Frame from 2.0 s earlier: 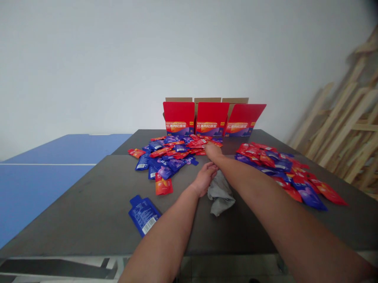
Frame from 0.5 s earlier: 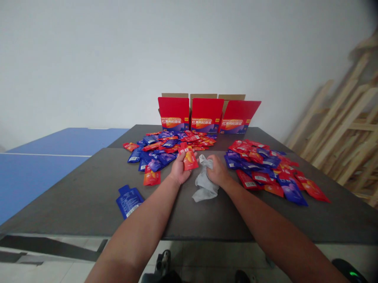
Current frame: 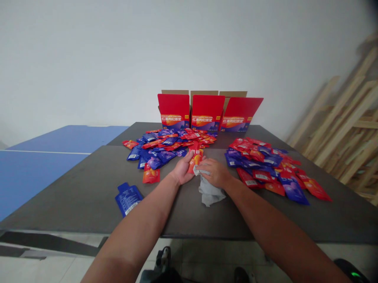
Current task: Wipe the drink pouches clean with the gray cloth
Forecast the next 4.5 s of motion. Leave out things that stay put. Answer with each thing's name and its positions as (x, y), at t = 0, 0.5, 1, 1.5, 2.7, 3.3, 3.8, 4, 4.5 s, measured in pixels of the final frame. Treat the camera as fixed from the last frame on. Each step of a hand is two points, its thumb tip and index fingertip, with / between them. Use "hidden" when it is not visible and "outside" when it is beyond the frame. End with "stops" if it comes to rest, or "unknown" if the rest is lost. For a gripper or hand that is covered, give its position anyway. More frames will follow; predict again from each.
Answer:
gray cloth: (210, 189) (210, 180) (211, 174) (206, 188) (202, 189) (208, 178) (200, 188) (200, 186) (207, 178)
red drink pouch: (196, 158) (199, 168) (197, 163) (195, 162) (197, 159) (199, 169) (195, 161) (198, 163) (198, 170)
left hand: (195, 152)/(203, 152) (201, 157)/(206, 155) (194, 153)/(204, 156) (195, 154)/(206, 158) (199, 156)/(204, 162) (203, 160)/(205, 168) (197, 155)/(202, 164) (203, 157)/(207, 164) (207, 161)/(210, 165)
right hand: (201, 173)/(194, 170) (209, 159)/(206, 153) (213, 155)/(211, 151) (198, 174)/(193, 169) (196, 174)/(192, 169) (212, 155)/(211, 153) (198, 172)/(194, 167) (198, 169)/(194, 164) (211, 154)/(211, 153)

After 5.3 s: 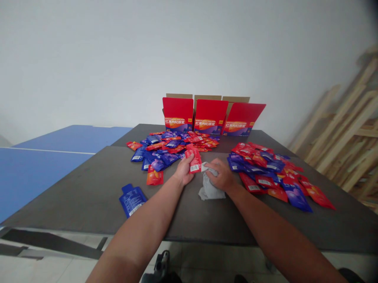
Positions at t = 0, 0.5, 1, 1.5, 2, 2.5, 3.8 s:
gray cloth: (210, 187) (212, 186) (216, 179) (209, 191) (212, 181) (213, 179) (212, 186)
red drink pouch: (194, 160) (202, 164) (205, 171) (199, 165) (202, 173) (198, 168) (202, 178)
left hand: (194, 154)/(196, 153) (202, 158)/(206, 159) (208, 164)/(212, 166) (198, 156)/(207, 162) (206, 162)/(215, 168) (199, 157)/(207, 163) (210, 168)/(214, 166)
right hand: (207, 171)/(203, 166) (208, 169)/(204, 165) (218, 159)/(216, 155) (201, 177)/(197, 174) (212, 162)/(210, 158) (214, 161)/(213, 158) (214, 160)/(214, 159)

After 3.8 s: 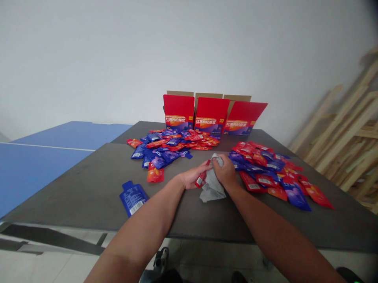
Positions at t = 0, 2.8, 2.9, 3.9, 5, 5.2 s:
red drink pouch: hidden hidden (215, 143) (195, 157) (200, 167) (201, 169)
left hand: (211, 166)/(214, 165) (208, 161)/(211, 161) (208, 161)/(211, 161) (191, 152)/(197, 149) (201, 157)/(211, 160) (205, 162)/(211, 163)

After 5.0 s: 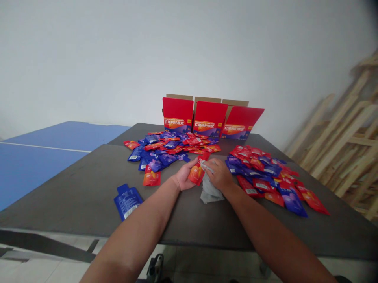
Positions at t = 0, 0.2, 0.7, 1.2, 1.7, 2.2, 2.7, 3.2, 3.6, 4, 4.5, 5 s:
gray cloth: (210, 188) (212, 184) (208, 184) (204, 190) (211, 181) (203, 192) (206, 185) (210, 180) (208, 181) (208, 190) (210, 187) (214, 179)
red drink pouch: (198, 171) (199, 173) (195, 169) (198, 168) (199, 174) (197, 165) (198, 175) (199, 174) (189, 163) (194, 164) (199, 167) (202, 170)
left hand: (199, 160)/(208, 164) (203, 166)/(208, 167) (196, 158)/(203, 164) (198, 159)/(206, 168) (202, 162)/(207, 172) (197, 158)/(204, 167) (204, 163)/(208, 171) (204, 164)/(206, 172) (190, 157)/(192, 156) (191, 155)/(196, 154) (201, 159)/(204, 160) (202, 162)/(207, 165)
right hand: (205, 168)/(202, 164) (208, 164)/(206, 160) (205, 169)/(202, 164) (197, 175)/(194, 171) (212, 160)/(211, 159) (196, 179)/(192, 175) (205, 164)/(204, 160) (215, 158)/(213, 156) (209, 162)/(208, 159) (201, 178)/(197, 175) (204, 170)/(202, 168) (214, 160)/(214, 157)

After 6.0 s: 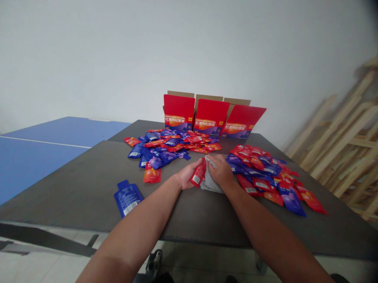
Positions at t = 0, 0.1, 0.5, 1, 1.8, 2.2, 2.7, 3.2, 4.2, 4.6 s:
gray cloth: (211, 178) (211, 178) (207, 183) (203, 188) (209, 181) (202, 193) (205, 187) stops
red drink pouch: (199, 173) (199, 172) (194, 166) (197, 167) (199, 172) (194, 162) (196, 174) (194, 163) (257, 162) hidden
left hand: (202, 160)/(209, 167) (202, 160)/(208, 168) (193, 154)/(203, 160) (193, 154)/(207, 167) (203, 159)/(208, 168) (191, 153)/(202, 163) (199, 156)/(211, 165) (189, 154)/(199, 156) (197, 155)/(200, 156) (199, 157)/(204, 156)
right hand: (209, 163)/(207, 157) (211, 161)/(209, 155) (204, 169)/(200, 163) (198, 173)/(192, 169) (212, 157)/(212, 155) (194, 178)/(189, 174) (202, 165)/(201, 160) (203, 169)/(202, 158) (256, 164)/(249, 162) (247, 172)/(239, 162)

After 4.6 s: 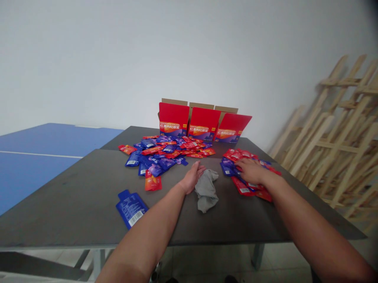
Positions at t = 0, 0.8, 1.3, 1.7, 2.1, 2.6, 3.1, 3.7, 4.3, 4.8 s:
red drink pouch: hidden (200, 156) (216, 155) (204, 171) (189, 162) (194, 167) (198, 173) (193, 168) (198, 175) (194, 170)
left hand: (197, 162)/(201, 161) (199, 165)/(203, 163) (197, 162)/(203, 163) (206, 171)/(208, 167) (186, 158)/(192, 157) (191, 159)/(202, 162) (202, 173)/(206, 167) (193, 162)/(200, 164) (202, 167)/(207, 170) (194, 160)/(203, 166)
right hand: (240, 174)/(232, 165) (207, 157)/(204, 152) (220, 152)/(217, 153) (210, 165)/(206, 168) (199, 178)/(200, 169) (197, 180)/(194, 177) (204, 170)/(201, 165) (198, 179)/(193, 175) (208, 165)/(207, 163) (196, 182)/(192, 179)

